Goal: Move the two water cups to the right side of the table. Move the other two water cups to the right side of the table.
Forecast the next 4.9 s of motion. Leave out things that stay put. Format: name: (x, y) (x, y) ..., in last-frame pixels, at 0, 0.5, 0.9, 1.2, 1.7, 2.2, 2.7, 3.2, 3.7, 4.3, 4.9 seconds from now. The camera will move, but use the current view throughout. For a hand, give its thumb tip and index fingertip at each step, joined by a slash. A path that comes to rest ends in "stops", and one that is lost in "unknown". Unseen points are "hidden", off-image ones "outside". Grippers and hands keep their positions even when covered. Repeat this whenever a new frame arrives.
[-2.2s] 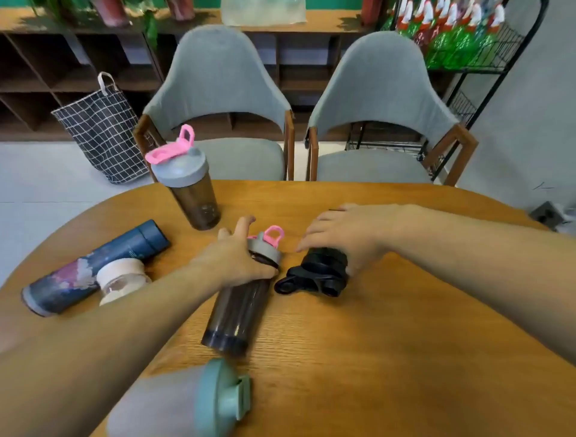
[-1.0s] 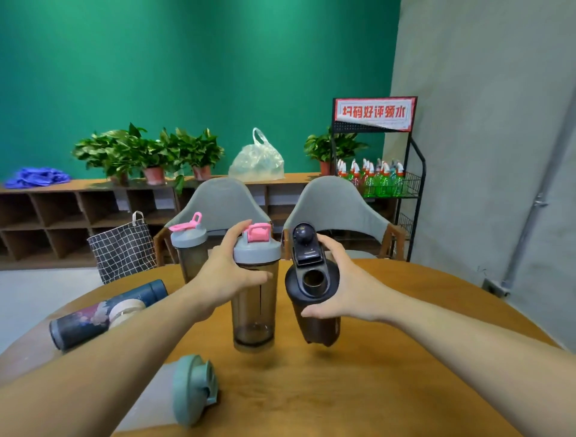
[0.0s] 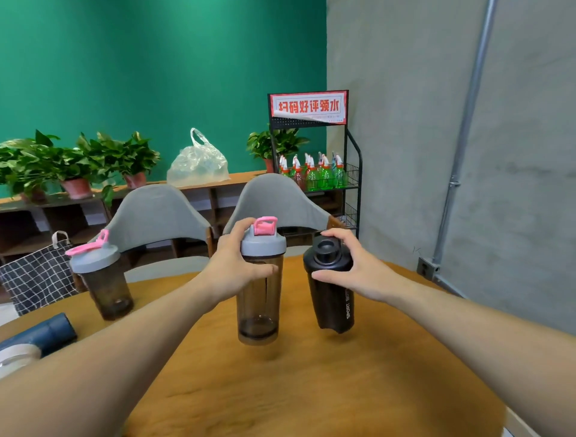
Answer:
smoky shaker with grey lid and pink cap: (261, 284) (342, 261) (362, 256) (367, 256) (362, 253) stops
black shaker bottle: (331, 287) (394, 257) stops
glass bottle with white sleeve and pale pink lid: (16, 362) (16, 362) (16, 362) (16, 362) (16, 362) (16, 362) (16, 362) (16, 362) (21, 396) (27, 397) (66, 368)
frosted shaker with teal lid: outside outside outside outside outside outside outside outside outside (127, 394) (167, 376)
left hand: (276, 268)/(261, 220) (360, 256)/(338, 213) (377, 249)/(353, 213) (382, 252)/(359, 214) (388, 244)/(357, 208) (317, 224)/(311, 221) (155, 303)/(152, 287) outside (21, 366)/outside (39, 376)/outside (76, 373)/(70, 355)
right hand: (313, 274)/(320, 233) (384, 241)/(393, 214) (389, 246)/(394, 220) (393, 250)/(396, 222) (398, 240)/(410, 202) (351, 228)/(342, 198) (208, 316)/(188, 280) (53, 426)/(50, 374) outside/(20, 425) (130, 397)/(92, 405) (136, 392)/(174, 310)

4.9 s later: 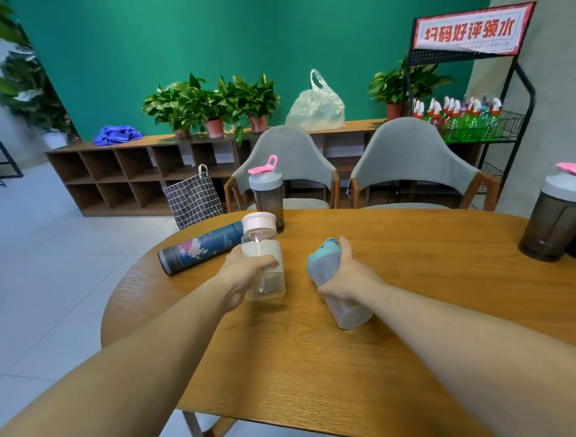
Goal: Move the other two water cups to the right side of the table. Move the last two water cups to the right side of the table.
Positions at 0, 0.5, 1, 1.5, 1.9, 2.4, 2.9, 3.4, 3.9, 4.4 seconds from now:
glass bottle with white sleeve and pale pink lid: (263, 259) (351, 226) (522, 231) outside outside outside outside stops
frosted shaker with teal lid: (338, 286) (433, 233) outside outside outside outside stops
left hand: (282, 262)/(265, 250) (378, 238)/(340, 205) (566, 257)/(509, 206) outside outside outside/(550, 225) (471, 233)/(453, 220) (310, 257)/(308, 251) (238, 258)/(236, 223) (225, 249)/(223, 224)
right hand: (317, 290)/(344, 232) (415, 243)/(446, 207) outside outside outside outside (527, 250)/(526, 237) (377, 242)/(381, 220) (291, 228)/(306, 208) (256, 220)/(282, 193)

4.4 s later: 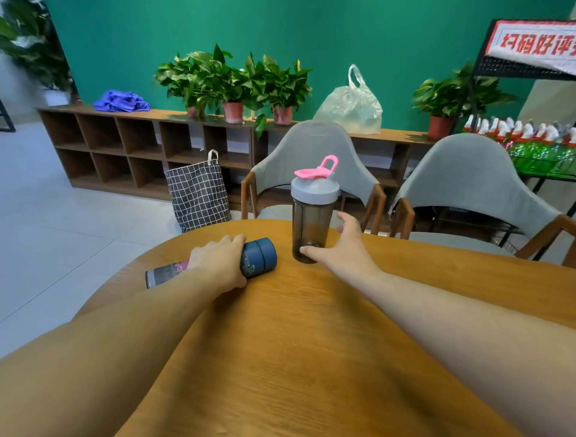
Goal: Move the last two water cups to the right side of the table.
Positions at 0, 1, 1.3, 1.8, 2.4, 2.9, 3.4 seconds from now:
blue floral thermos: (212, 268) (258, 235) (340, 244) outside outside outside outside
smoky shaker with grey lid and raised pink loop: (313, 216) (355, 232) (449, 253) outside outside outside outside
left hand: (245, 278)/(246, 239) (294, 226)/(271, 185) (400, 233)/(360, 189) outside outside outside outside
right hand: (300, 247)/(338, 211) (335, 235)/(377, 210) (444, 263)/(488, 224) outside outside outside outside

